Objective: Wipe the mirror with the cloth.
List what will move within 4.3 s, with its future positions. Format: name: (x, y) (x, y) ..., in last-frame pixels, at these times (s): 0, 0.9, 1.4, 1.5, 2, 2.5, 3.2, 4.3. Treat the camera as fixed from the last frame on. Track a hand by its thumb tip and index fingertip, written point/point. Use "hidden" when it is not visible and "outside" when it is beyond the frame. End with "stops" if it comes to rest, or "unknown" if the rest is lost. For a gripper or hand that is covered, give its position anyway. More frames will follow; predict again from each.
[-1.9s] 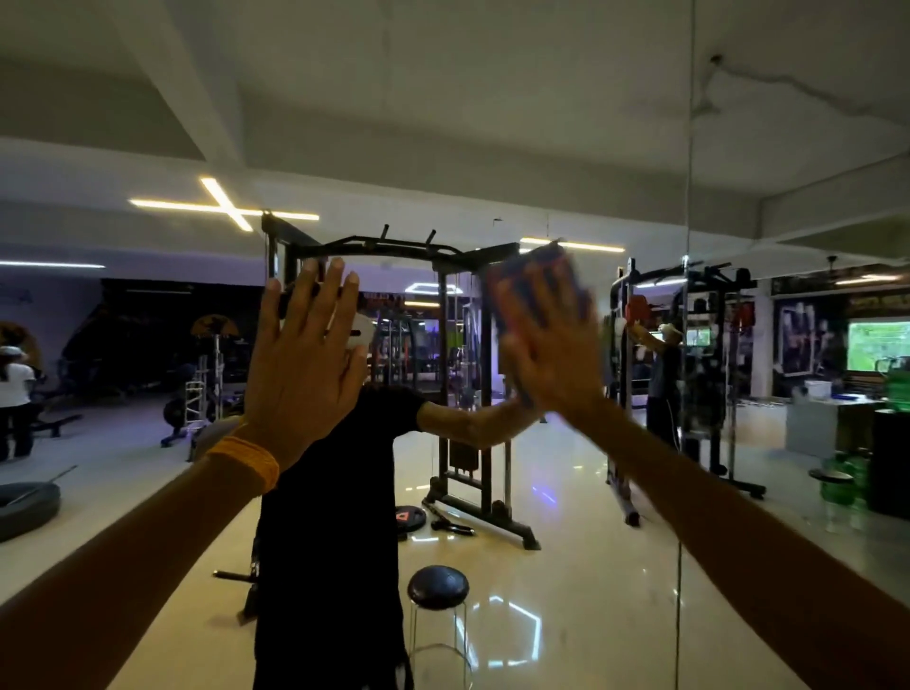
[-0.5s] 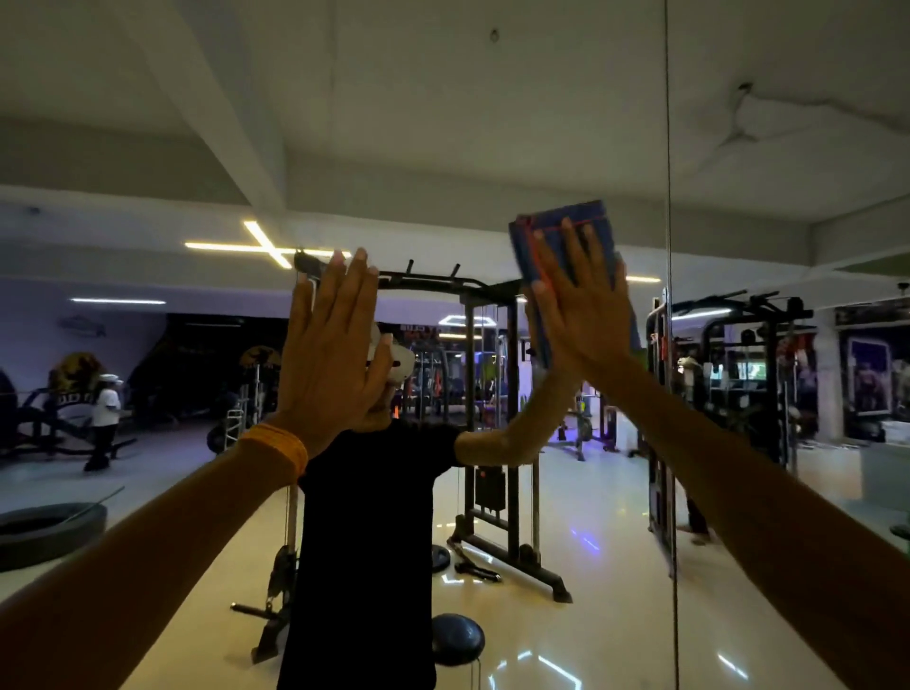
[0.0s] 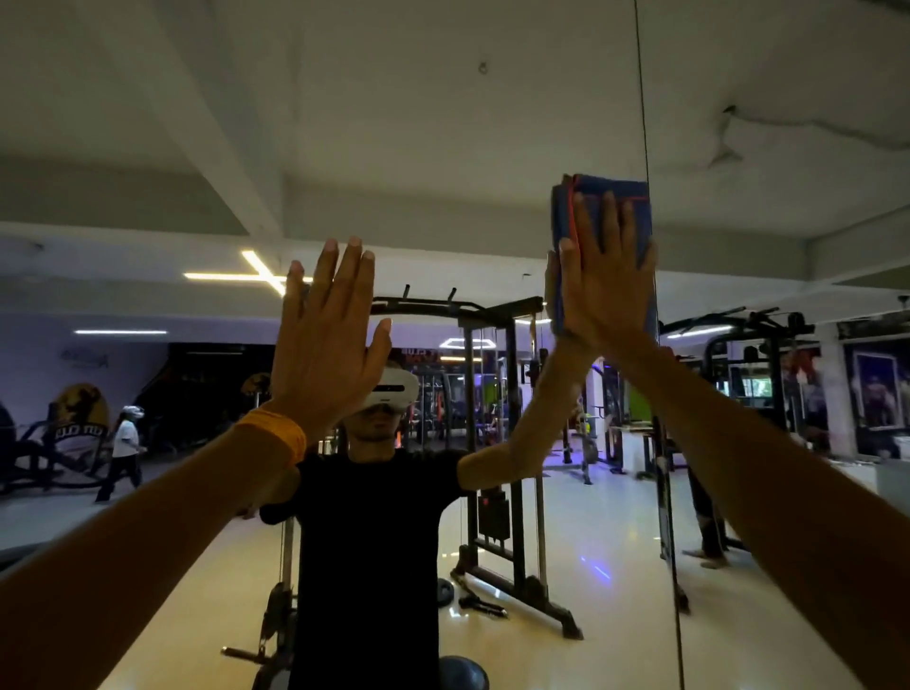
folded blue cloth with red trim: (603, 256) (610, 341) (611, 435) (560, 471) (607, 486) (639, 424) (500, 320) (556, 192)
left hand: (386, 317)/(359, 253) (403, 370)/(383, 305) (439, 417)/(420, 354) (438, 417)/(420, 355) (440, 449)/(421, 386) (440, 447)/(419, 382) (372, 294)/(341, 233) (356, 213)/(331, 151)
right hand: (569, 237)/(599, 191) (576, 332)/(591, 287) (566, 429)/(583, 379) (514, 503)/(513, 445) (575, 510)/(570, 456) (609, 419)/(622, 375) (462, 342)/(460, 287) (521, 187)/(527, 142)

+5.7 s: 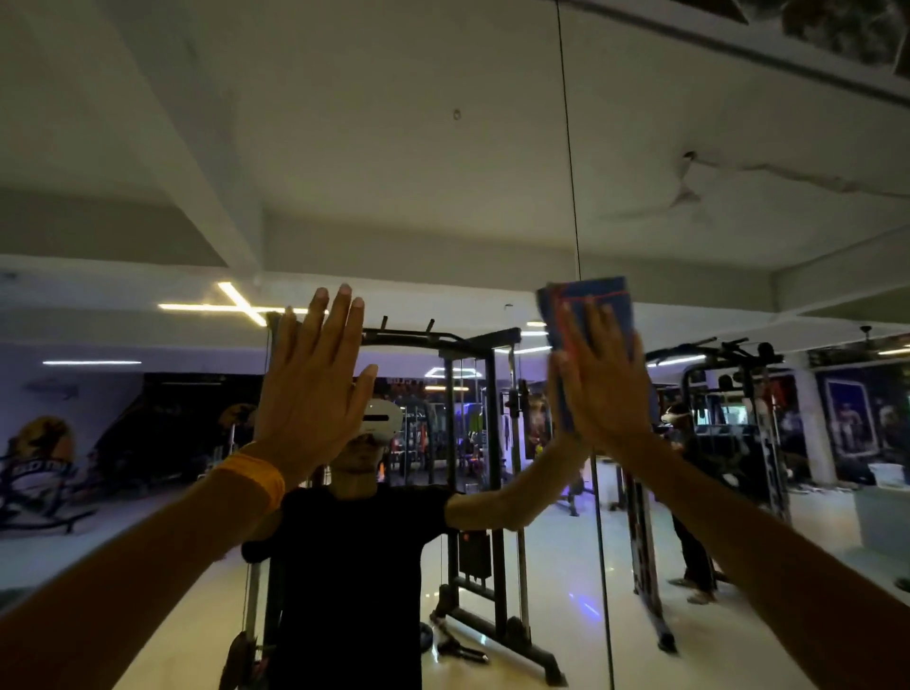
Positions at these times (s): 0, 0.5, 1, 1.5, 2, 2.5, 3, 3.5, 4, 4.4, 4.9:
folded blue cloth with red trim: (593, 353) (609, 359) (643, 386) (625, 415) (627, 437) (635, 427) (646, 404) (654, 398) (624, 344) (629, 265) (608, 245)
left hand: (375, 359)/(350, 302) (427, 404)/(412, 343) (467, 415)/(449, 357) (484, 497)/(456, 436) (474, 497)/(457, 438) (475, 504)/(456, 445) (529, 442)/(506, 384) (532, 445)/(509, 386) (503, 411)/(475, 352) (466, 324)/(434, 274) (422, 288)/(386, 234)
right hand: (567, 347)/(575, 308) (580, 356)/(587, 316) (611, 381)/(621, 338) (591, 421)/(594, 373) (592, 452)/(592, 403) (604, 441)/(600, 393) (616, 410)/(621, 365) (623, 401)/(628, 357) (587, 342)/(594, 301) (595, 254)/(604, 221) (574, 226)/(592, 195)

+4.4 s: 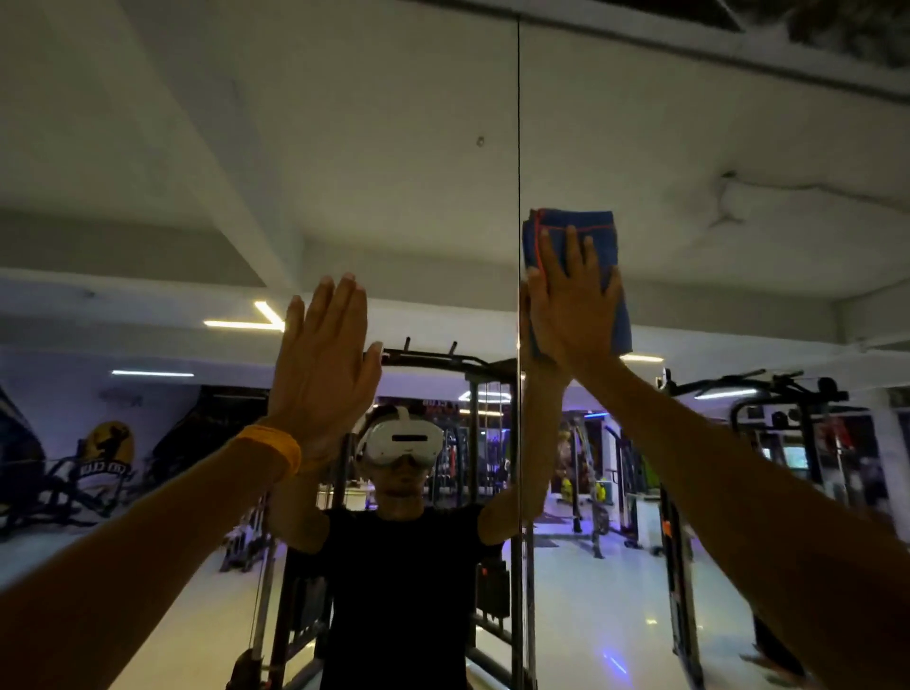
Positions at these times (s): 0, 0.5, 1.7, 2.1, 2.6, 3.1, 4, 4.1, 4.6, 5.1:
folded blue cloth with red trim: (576, 283) (553, 261) (547, 401) (536, 513) (625, 564) (657, 574) (672, 474) (615, 508) (603, 514) (617, 491)
left hand: (378, 341)/(356, 289) (336, 302)/(310, 249) (369, 408)/(348, 347) (382, 514)/(366, 444) (399, 547)/(376, 476) (434, 547)/(416, 478) (479, 507)/(458, 441) (476, 505)/(458, 440) (478, 458)/(458, 399) (492, 462)/(468, 400)
right hand: (534, 270)/(551, 237) (511, 241)/(537, 209) (514, 408)/(523, 360) (502, 530)/(509, 474) (590, 562)/(603, 507) (621, 562)/(641, 511) (636, 464)/(645, 419) (574, 524)/(575, 467) (566, 553)/(547, 496) (590, 526)/(565, 473)

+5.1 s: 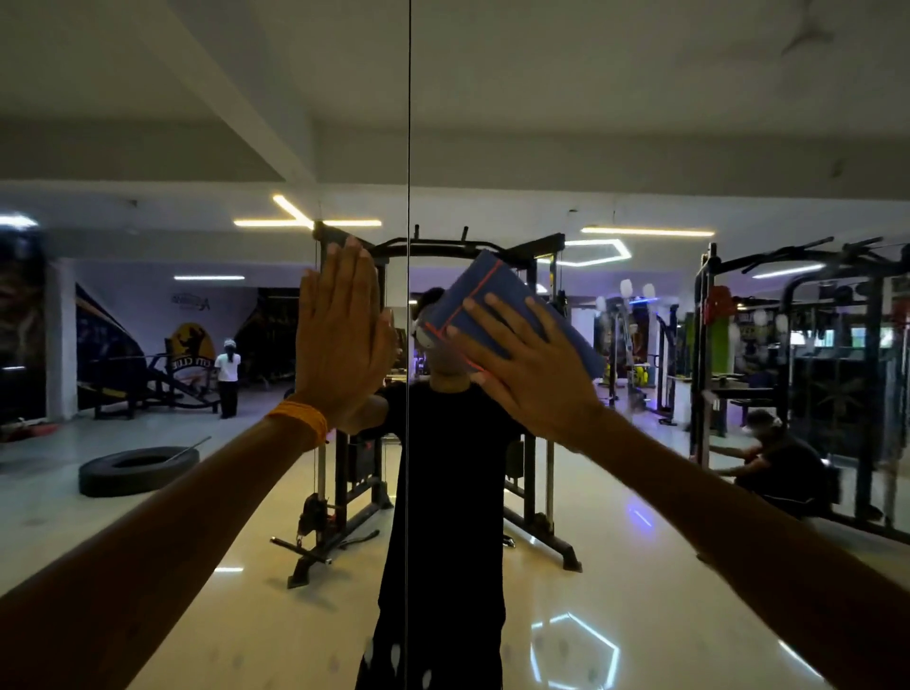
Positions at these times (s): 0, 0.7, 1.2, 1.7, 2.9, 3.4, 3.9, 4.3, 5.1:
folded blue cloth with red trim: (509, 334) (569, 143) (506, 77) (536, 177) (574, 367) (525, 439) (576, 415) (638, 385) (678, 334)
left hand: (385, 310)/(358, 251) (370, 183)/(343, 127) (344, 152)/(319, 92) (354, 170)/(327, 110) (419, 380)/(407, 327) (395, 446)/(380, 394) (395, 446)/(381, 392) (459, 385)/(445, 331) (496, 336)/(473, 281)
right hand: (476, 365)/(462, 320) (520, 137)/(536, 87) (456, 84)/(465, 25) (494, 177)/(507, 127) (535, 397)/(523, 350) (492, 470)/(476, 425) (542, 439)/(541, 392) (603, 403)/(609, 354) (642, 359)/(635, 310)

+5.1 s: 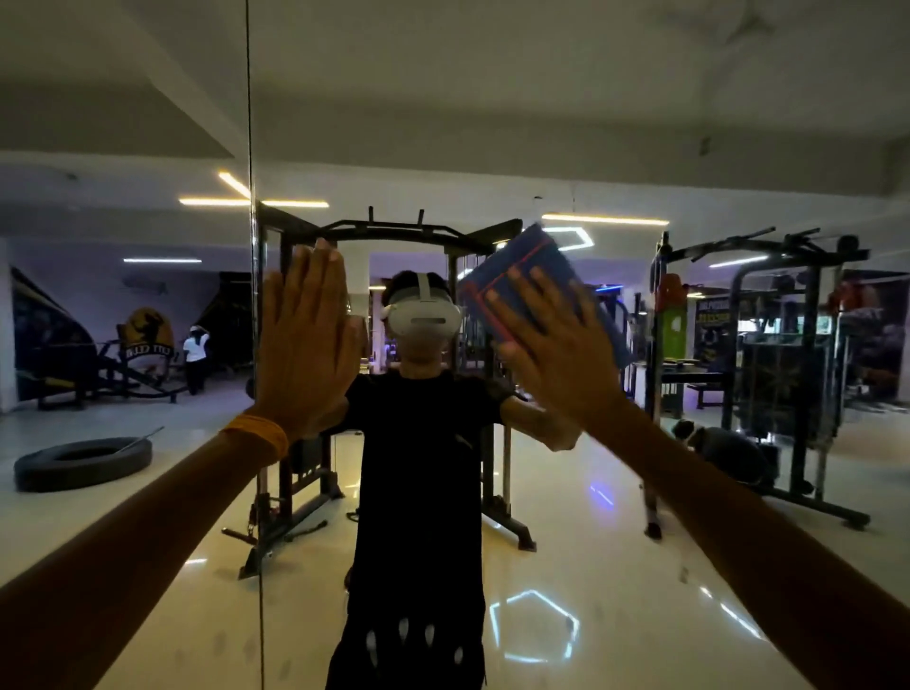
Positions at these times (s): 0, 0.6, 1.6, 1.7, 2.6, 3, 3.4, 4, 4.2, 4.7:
folded blue cloth with red trim: (542, 310) (540, 244) (544, 386) (483, 478) (464, 472) (521, 404) (570, 331) (605, 322) (584, 348) (658, 310)
left hand: (353, 312)/(327, 252) (356, 291)/(333, 231) (371, 399)/(357, 344) (366, 408)/(352, 355) (330, 447)/(322, 394) (332, 420)/(319, 365) (375, 345)/(358, 285) (433, 322)/(411, 263) (464, 313)/(447, 252) (471, 306)/(448, 248)
right hand: (507, 336)/(502, 285) (499, 255)/(503, 205) (501, 401)/(510, 353) (448, 513)/(431, 471) (431, 501)/(418, 459) (481, 425)/(486, 378) (539, 343)/(542, 293) (566, 334)/(571, 287) (557, 374)/(543, 329) (622, 332)/(614, 285)

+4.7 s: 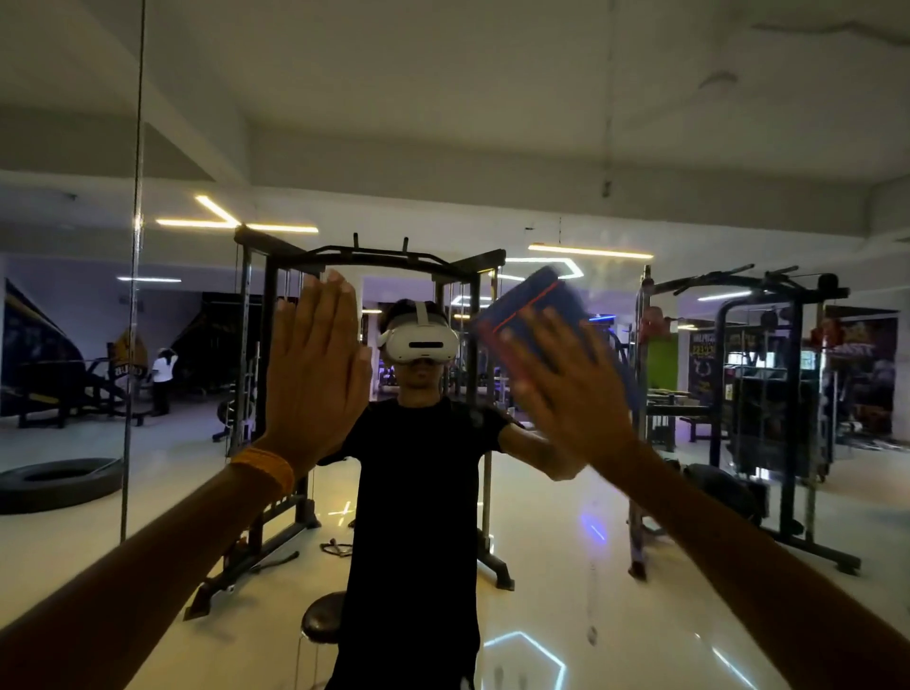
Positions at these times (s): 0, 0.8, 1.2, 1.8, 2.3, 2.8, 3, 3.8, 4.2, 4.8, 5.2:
folded blue cloth with red trim: (557, 351) (500, 509) (501, 544) (540, 414) (484, 291) (418, 318) (429, 312) (503, 327) (545, 351) (642, 349) (608, 413)
left hand: (363, 343)/(339, 283) (390, 428)/(375, 370) (370, 487)/(358, 431) (318, 436)/(305, 377) (257, 345)/(235, 284) (247, 306)/(225, 242) (260, 304)/(240, 240) (387, 291)/(375, 233) (424, 311)/(414, 253) (432, 365)/(419, 306) (441, 409)/(425, 352)
right hand: (521, 373)/(516, 324) (471, 545)/(451, 499) (465, 571)/(459, 523) (504, 421)/(514, 376) (450, 284)/(470, 240) (380, 321)/(397, 271) (401, 336)/(394, 286) (468, 360)/(462, 310) (505, 381)/(503, 331) (606, 364)/(612, 316) (573, 446)/(568, 398)

